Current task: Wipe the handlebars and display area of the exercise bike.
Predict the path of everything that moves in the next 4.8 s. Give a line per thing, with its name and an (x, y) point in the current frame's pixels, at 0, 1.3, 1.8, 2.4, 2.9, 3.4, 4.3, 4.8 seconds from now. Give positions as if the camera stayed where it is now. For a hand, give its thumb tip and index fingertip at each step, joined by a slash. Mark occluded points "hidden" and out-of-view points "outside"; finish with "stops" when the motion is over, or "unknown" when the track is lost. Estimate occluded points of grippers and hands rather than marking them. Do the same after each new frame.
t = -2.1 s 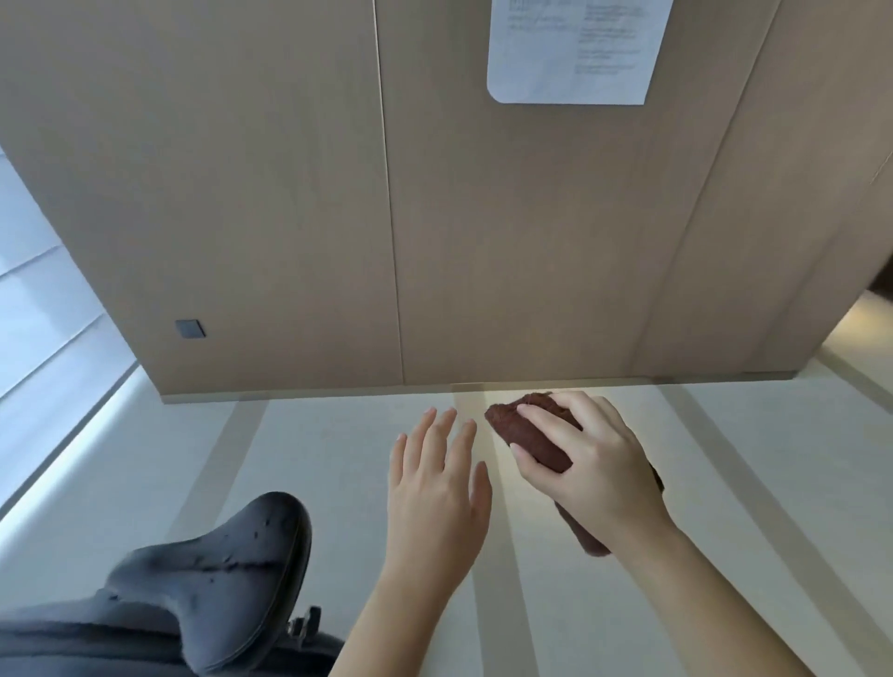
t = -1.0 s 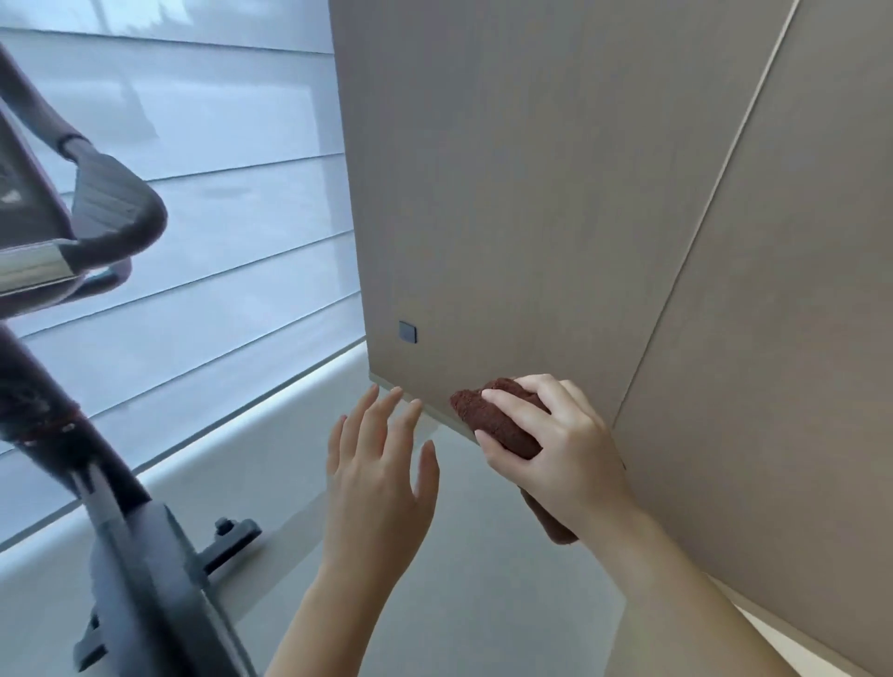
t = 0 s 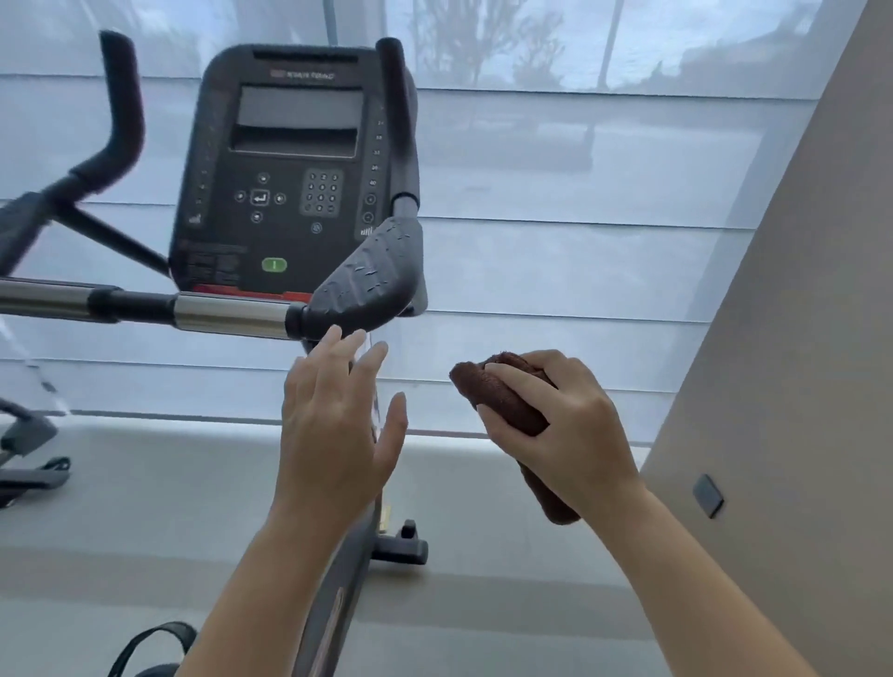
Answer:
brown cleaning cloth: (522, 416) (346, 301) (348, 302) (363, 303) (347, 296) (378, 288) (359, 288) (386, 227)
left hand: (394, 390)/(375, 351) (330, 319)/(310, 299) (331, 319)/(310, 301) (318, 336)/(309, 303) stops
right hand: (487, 399)/(486, 368) (316, 296)/(320, 277) (317, 290)/(324, 272) (349, 345)/(326, 257) (318, 339)/(311, 269) (380, 325)/(345, 280) (347, 287)/(325, 284) (367, 226)/(343, 185)

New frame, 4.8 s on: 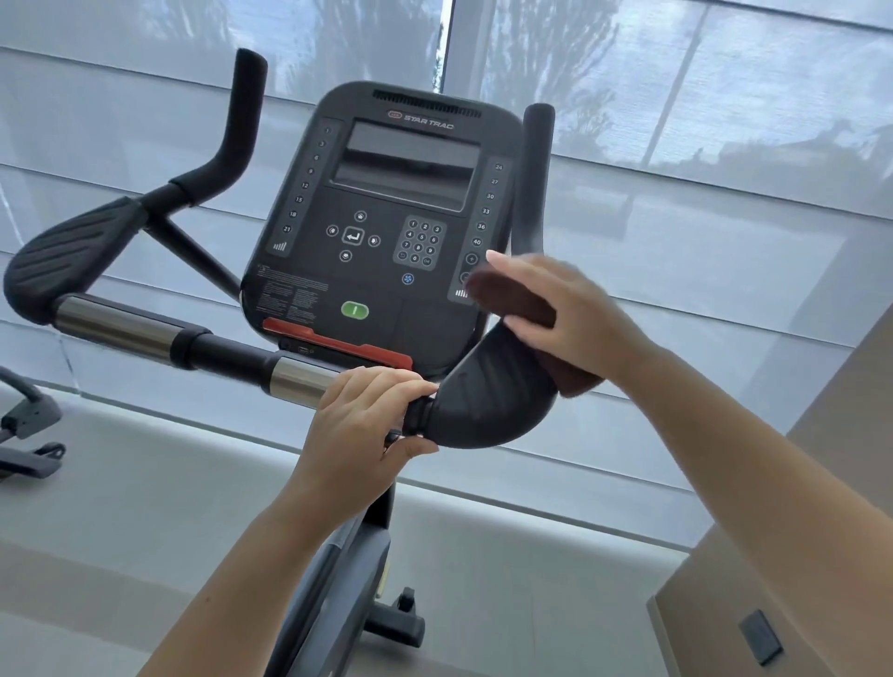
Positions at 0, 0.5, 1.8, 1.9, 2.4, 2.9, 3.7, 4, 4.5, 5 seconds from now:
brown cleaning cloth: (533, 315) (510, 342) (536, 357) (530, 375) (557, 339) (577, 251) (565, 227) (558, 183) (560, 158) (574, 187)
left hand: (436, 435)/(429, 391) (434, 433)/(426, 391) (440, 435)/(428, 392) (438, 444)/(427, 393) (510, 391)/(490, 343) (531, 284)/(536, 238) (532, 273)/(543, 223) (532, 271)/(536, 219) (526, 272)/(535, 224) (543, 283)/(545, 248)
right hand: (511, 310)/(491, 258) (481, 346)/(474, 313) (502, 348)/(498, 316) (499, 369)/(496, 336) (536, 312)/(539, 274) (562, 229)/(569, 196) (547, 209)/(554, 178) (543, 163)/(560, 126) (552, 128)/(565, 92) (554, 181)/(552, 145)

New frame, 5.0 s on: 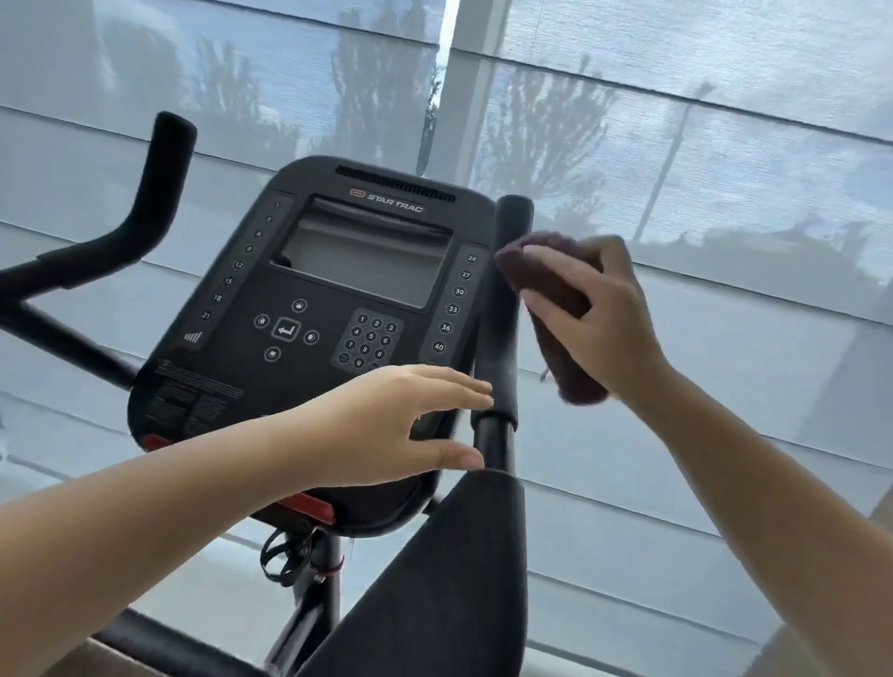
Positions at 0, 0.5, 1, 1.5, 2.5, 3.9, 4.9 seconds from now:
brown cleaning cloth: (555, 304) (549, 422) (533, 403) (521, 394) (535, 294) (548, 534) outside
left hand: (502, 464)/(512, 392) (474, 574)/(527, 479) (474, 564)/(525, 475) (470, 562)/(520, 481) (465, 563)/(515, 483) (461, 560)/(499, 466) outside/(411, 634)
right hand: (528, 294)/(526, 249) (478, 399)/(453, 374) (466, 387)/(446, 374) (451, 352)/(463, 342) (494, 299)/(487, 259) (520, 457)/(512, 425) outside/(508, 600)

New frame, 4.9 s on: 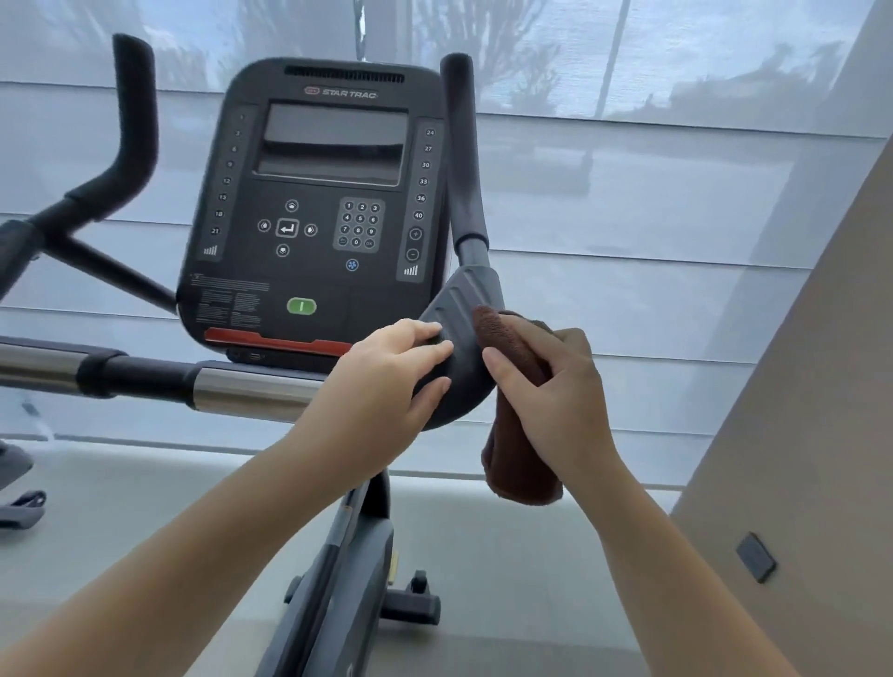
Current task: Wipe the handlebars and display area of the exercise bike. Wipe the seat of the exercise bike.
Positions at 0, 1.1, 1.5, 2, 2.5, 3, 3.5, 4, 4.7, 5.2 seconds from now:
brown cleaning cloth: (519, 405) outside outside outside outside outside outside outside outside outside
left hand: (441, 382)/(440, 350) outside outside outside outside outside outside unknown
right hand: (486, 349)/(491, 306) outside outside outside outside outside outside outside outside outside

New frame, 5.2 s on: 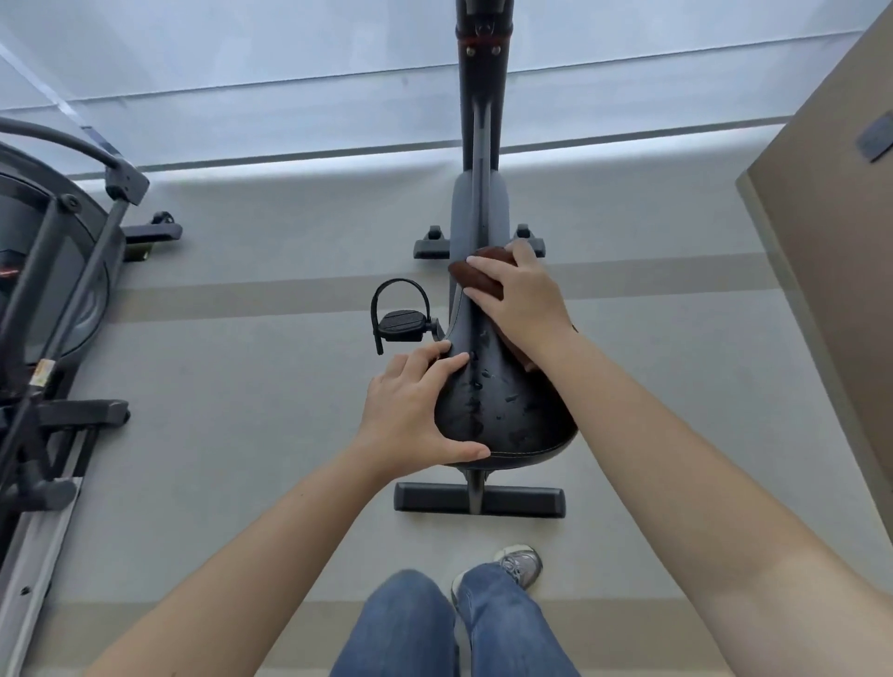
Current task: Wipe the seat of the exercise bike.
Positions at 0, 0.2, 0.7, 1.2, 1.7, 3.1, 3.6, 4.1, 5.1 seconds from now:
brown cleaning cloth: (497, 293) (536, 389) (495, 291) (512, 339) (489, 413) (567, 435) (533, 454) (475, 453) (451, 395)
left hand: (491, 448)/(466, 349) (482, 449)/(464, 353) (449, 451)/(468, 351) (421, 439)/(463, 352) (414, 434)/(458, 355) (458, 341)/(509, 302) (454, 344)/(503, 306) (449, 334)/(493, 304) (467, 314)/(511, 299)
right hand: (467, 287)/(467, 256) (508, 388)/(504, 355) (467, 286)/(468, 254) (472, 303)/(490, 276) (464, 389)/(482, 365) (577, 385)/(600, 367) (565, 424)/(600, 419) (513, 437)/(559, 452) (448, 354)/(480, 349)

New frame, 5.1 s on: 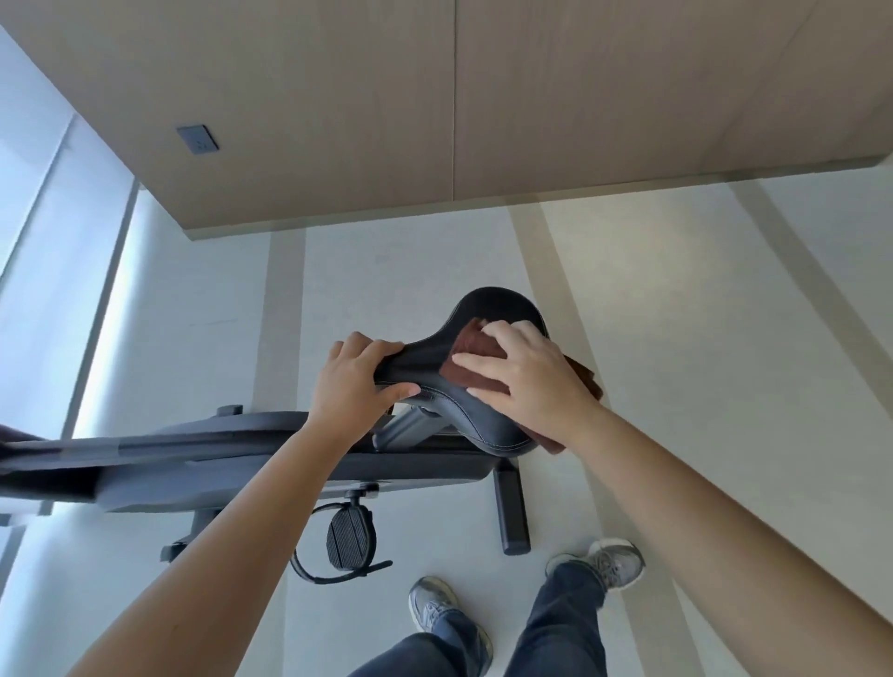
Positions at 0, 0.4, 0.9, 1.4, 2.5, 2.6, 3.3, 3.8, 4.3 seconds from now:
brown cleaning cloth: (511, 377) (504, 389) (498, 388) (501, 343) (483, 324) (503, 331) (419, 359) (398, 367) (433, 374)
left hand: (414, 383)/(398, 342) (411, 380)/(399, 342) (404, 379)/(394, 341) (402, 382)/(381, 343) (492, 412)/(453, 402) (513, 412)/(459, 409) (547, 419)/(470, 425) (540, 428)/(481, 441) (549, 427)/(516, 448)
right hand: (471, 383)/(461, 357) (468, 403)/(452, 381) (464, 413)/(445, 391) (465, 365)/(441, 350) (456, 358)/(421, 349) (489, 372)/(459, 365) (426, 394)/(396, 401) (424, 414)/(421, 429) (462, 424)/(457, 451)

